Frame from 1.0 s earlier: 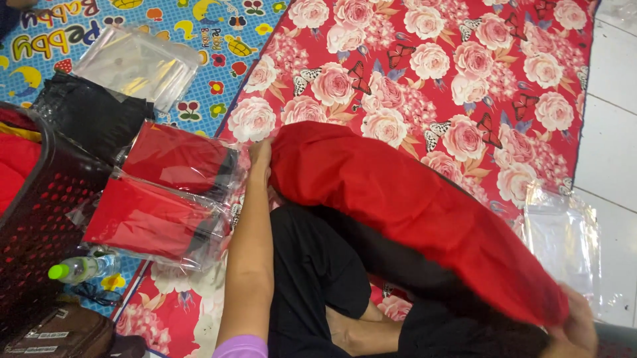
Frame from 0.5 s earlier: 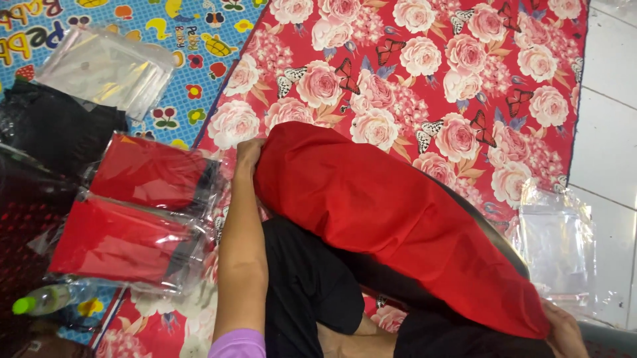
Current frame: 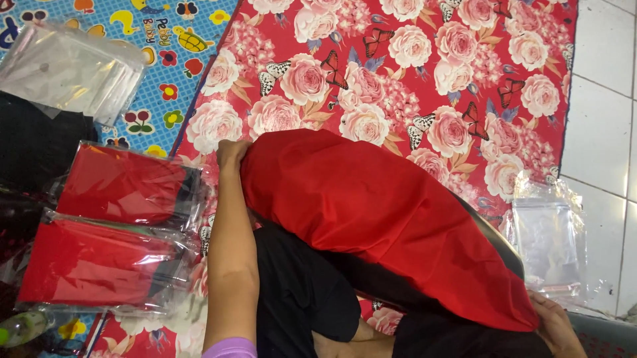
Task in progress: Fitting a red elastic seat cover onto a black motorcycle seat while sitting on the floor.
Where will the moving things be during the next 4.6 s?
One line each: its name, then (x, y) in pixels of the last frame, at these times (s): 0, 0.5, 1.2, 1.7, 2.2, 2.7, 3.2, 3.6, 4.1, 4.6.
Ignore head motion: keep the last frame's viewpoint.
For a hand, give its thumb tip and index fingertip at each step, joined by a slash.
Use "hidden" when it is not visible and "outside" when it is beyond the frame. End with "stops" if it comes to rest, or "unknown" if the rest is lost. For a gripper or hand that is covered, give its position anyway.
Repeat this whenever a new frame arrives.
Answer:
red elastic seat cover: (383, 214) (379, 211) (378, 210) (385, 213) (384, 216) (382, 216) (388, 225) (392, 230) (391, 226) (396, 233)
left hand: (249, 148)/(239, 150) (254, 139)/(256, 134) (242, 161)/(237, 164) (238, 171)/(235, 185) (236, 193)/(232, 189) (235, 192)/(227, 194) (244, 213)/(240, 212) (288, 238)/(274, 229) (366, 290)/(363, 295) (386, 319)/(388, 321)
right hand: (523, 299)/(515, 289) (520, 301)/(510, 289) (525, 299)/(514, 290) (534, 299)/(522, 284) (527, 299)/(516, 287) (525, 296)/(513, 283) (540, 297)/(532, 286) (525, 289)/(513, 286) (522, 278)/(508, 274) (524, 282)/(518, 274)

